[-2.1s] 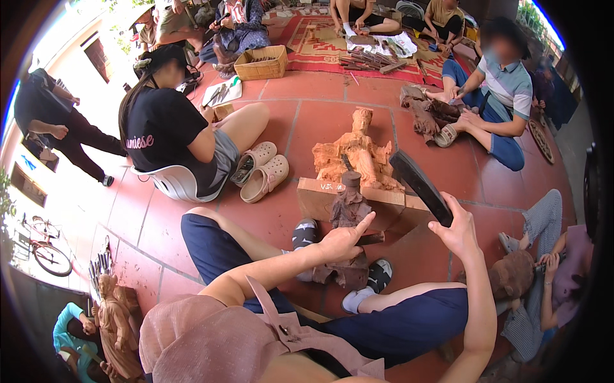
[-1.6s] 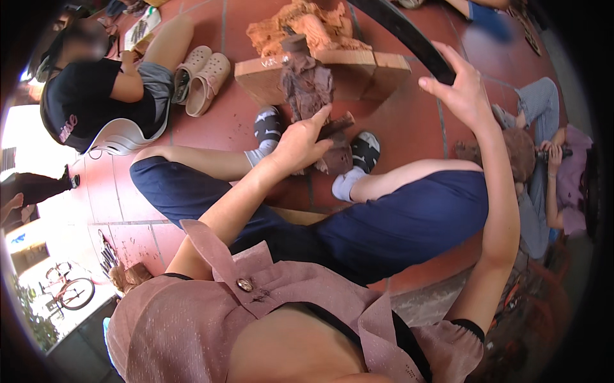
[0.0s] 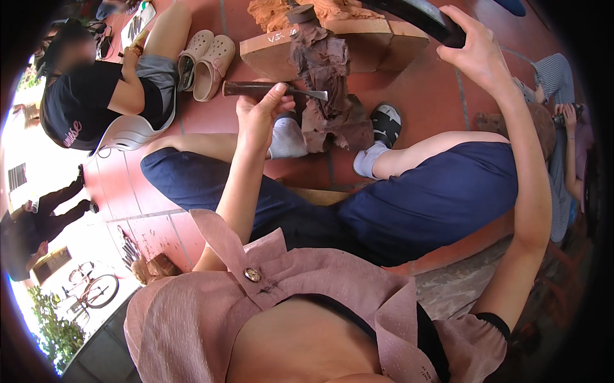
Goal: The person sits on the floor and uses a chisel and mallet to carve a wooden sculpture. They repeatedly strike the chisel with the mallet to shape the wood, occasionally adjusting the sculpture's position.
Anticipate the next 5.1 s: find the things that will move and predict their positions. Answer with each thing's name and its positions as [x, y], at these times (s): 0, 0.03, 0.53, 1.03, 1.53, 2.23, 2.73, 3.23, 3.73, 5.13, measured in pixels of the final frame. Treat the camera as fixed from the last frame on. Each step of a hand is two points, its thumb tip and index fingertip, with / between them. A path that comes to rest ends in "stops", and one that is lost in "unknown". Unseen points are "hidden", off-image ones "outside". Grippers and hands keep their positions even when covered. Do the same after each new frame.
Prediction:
black bar mallet: [417, 13] [416, 12] [404, 11] [428, 16] [418, 6] [412, 6] outside [414, 4] [421, 2] [416, 13]
wooden-handled chisel: [269, 90] [266, 89] [234, 60] [272, 24] hidden hidden [311, 25] [303, 22] [297, 22] [358, 105]
left hand: [278, 85]/[276, 82] [275, 84]/[273, 82] [248, 58]/[237, 47] [298, 25]/[286, 2] [305, 23]/outside [305, 30]/outside [304, 21]/outside [312, 30]/[305, 2] [307, 26]/outside [391, 127]/[402, 111]
right hand: [442, 46]/[442, 18] [441, 44]/[441, 18] [417, 36]/[414, 7] [417, 27]/[428, 5] [405, 8]/outside [422, 18]/outside outside [432, 12]/outside [419, 13]/outside [450, 52]/[451, 27]

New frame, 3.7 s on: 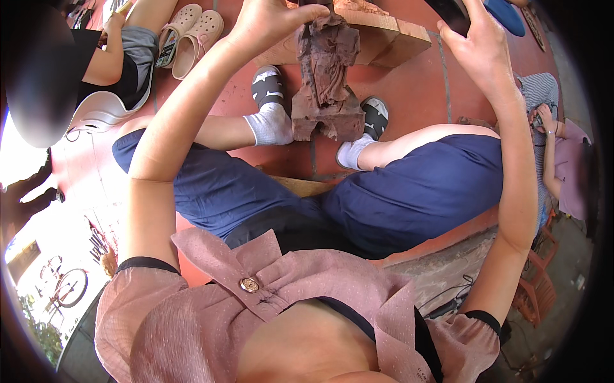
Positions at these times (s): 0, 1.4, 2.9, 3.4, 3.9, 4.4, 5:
black bar mallet: [449, 13] [433, 20] outside outside outside outside outside
wooden-handled chisel: [315, 4] [363, 98] [314, 3] [301, 10] outside [285, 0] [275, 3]
left hand: [325, 10]/outside [394, 124]/[408, 110] [321, 15]/outside [307, 5]/outside [316, 16]/outside [306, 8]/outside [301, 8]/outside
right hand: [443, 22]/outside [459, 62]/[465, 40] [453, 11]/outside [459, 13]/outside unknown

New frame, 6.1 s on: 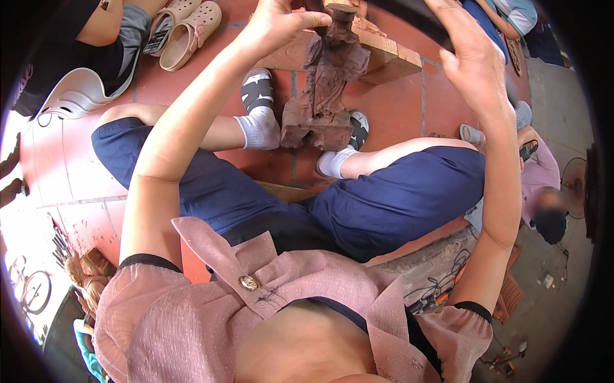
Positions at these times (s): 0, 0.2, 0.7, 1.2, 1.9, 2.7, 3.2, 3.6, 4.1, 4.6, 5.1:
black bar mallet: [413, 15] [437, 17] [438, 26] [460, 35] [422, 29] [455, 39] [424, 34] [460, 55] [463, 63] [424, 56] [442, 67]
wooden-handled chisel: [315, 10] [318, 9] [323, 10] [324, 11] [328, 12] [332, 18] [309, 16] [324, 20] [348, 33] [353, 49] [335, 21]
left hand: [332, 17]/outside [330, 19]/outside [330, 20]/outside [336, 24]/outside [337, 26]/outside [337, 34]/[344, 6] [333, 25]/outside [342, 37]/[333, 9] [360, 54]/[363, 22] [356, 68]/[357, 41] [339, 42]/[345, 20]
right hand: [451, 46]/outside [451, 44]/outside [443, 41]/outside [457, 39]/outside [452, 59]/[435, 0] [453, 51]/outside [443, 61]/[438, 17] [463, 62]/[461, 8] [471, 75]/[477, 49] [466, 78]/[467, 60] [463, 76]/[469, 60]

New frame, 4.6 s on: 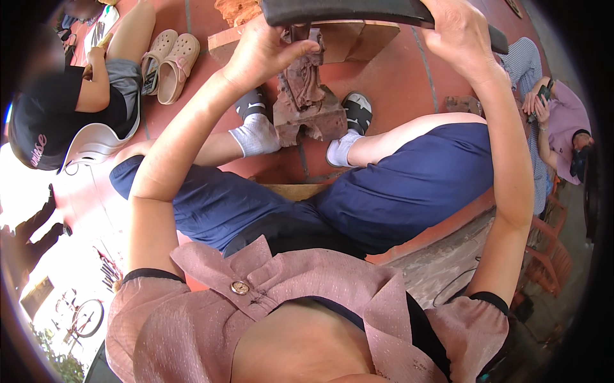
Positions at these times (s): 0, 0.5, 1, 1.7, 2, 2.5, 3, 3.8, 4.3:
black bar mallet: [369, 10] [391, 12] [434, 20] [415, 9] outside [361, 12] [428, 14] [412, 15] [364, 13]
wooden-handled chisel: [299, 34] [268, 15] [299, 26] [288, 23] [288, 34] [291, 43] outside [291, 28] [290, 37]
left hand: [310, 50]/[301, 24] [281, 33]/[276, 10] [306, 42]/[304, 9] [299, 37]/[296, 14] [298, 43]/[303, 16] [300, 53]/[301, 30] [280, 15]/outside [300, 38]/[298, 15] [302, 50]/[302, 27]
right hand: [429, 14]/outside [422, 13]/outside [425, 9]/outside [428, 18]/outside [412, 19]/outside [403, 31]/[390, 3] [423, 7]/outside [418, 19]/outside [420, 28]/[407, 5]

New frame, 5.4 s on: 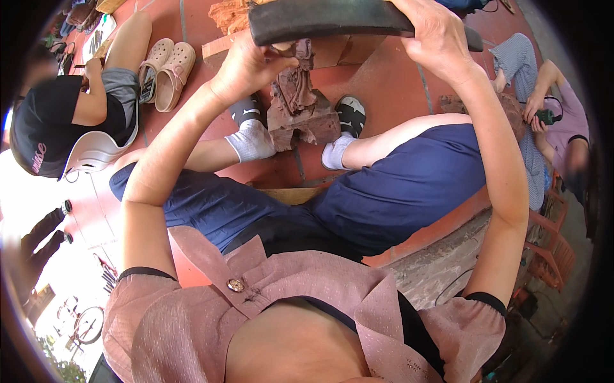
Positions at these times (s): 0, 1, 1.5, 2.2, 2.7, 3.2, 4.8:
black bar mallet: [355, 18] [353, 6] [349, 7] [354, 6] [352, 12] [356, 10] [381, 29]
wooden-handled chisel: [286, 50] [264, 32] [266, 35] [268, 32] [287, 40] [264, 32] [290, 52]
left hand: [292, 63]/[294, 40] [274, 49]/[276, 26] [276, 51]/[281, 30] [280, 46]/[279, 22] [295, 56]/[298, 32] [276, 46]/[277, 20] [304, 64]/[303, 38]
right hand: [407, 23]/[394, 5] [386, 25]/[373, 1] [387, 29]/outside [410, 19]/outside [411, 25]/[400, 1] [415, 31]/[402, 9] [423, 37]/[409, 16]

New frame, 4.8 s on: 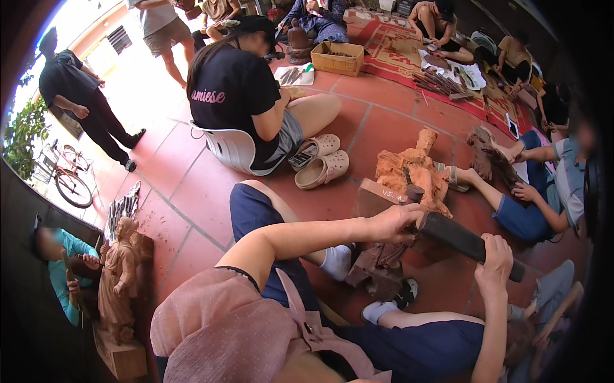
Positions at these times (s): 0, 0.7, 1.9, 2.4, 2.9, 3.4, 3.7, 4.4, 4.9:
black bar mallet: [465, 243] [467, 221] [408, 276] [384, 291] [398, 295] [391, 300] [389, 299] [400, 293] [402, 289]
wooden-handled chisel: [411, 228] [376, 223] [372, 237] [375, 244] [391, 269] [373, 246] [371, 251] stops
left hand: [412, 240]/[423, 225] [378, 225]/[373, 213] [379, 243]/[379, 233] [382, 249]/[384, 238] [385, 274]/[391, 263] [378, 253]/[381, 241] [381, 256]/[384, 248] stops
right hand: [485, 258]/[485, 241] [481, 255]/[488, 231] [434, 284]/[436, 268] [406, 305]/[414, 279] [416, 317]/[419, 285] [412, 314]/[412, 288] [411, 314]/[413, 286] [415, 309]/[416, 287] [416, 303]/[414, 283]

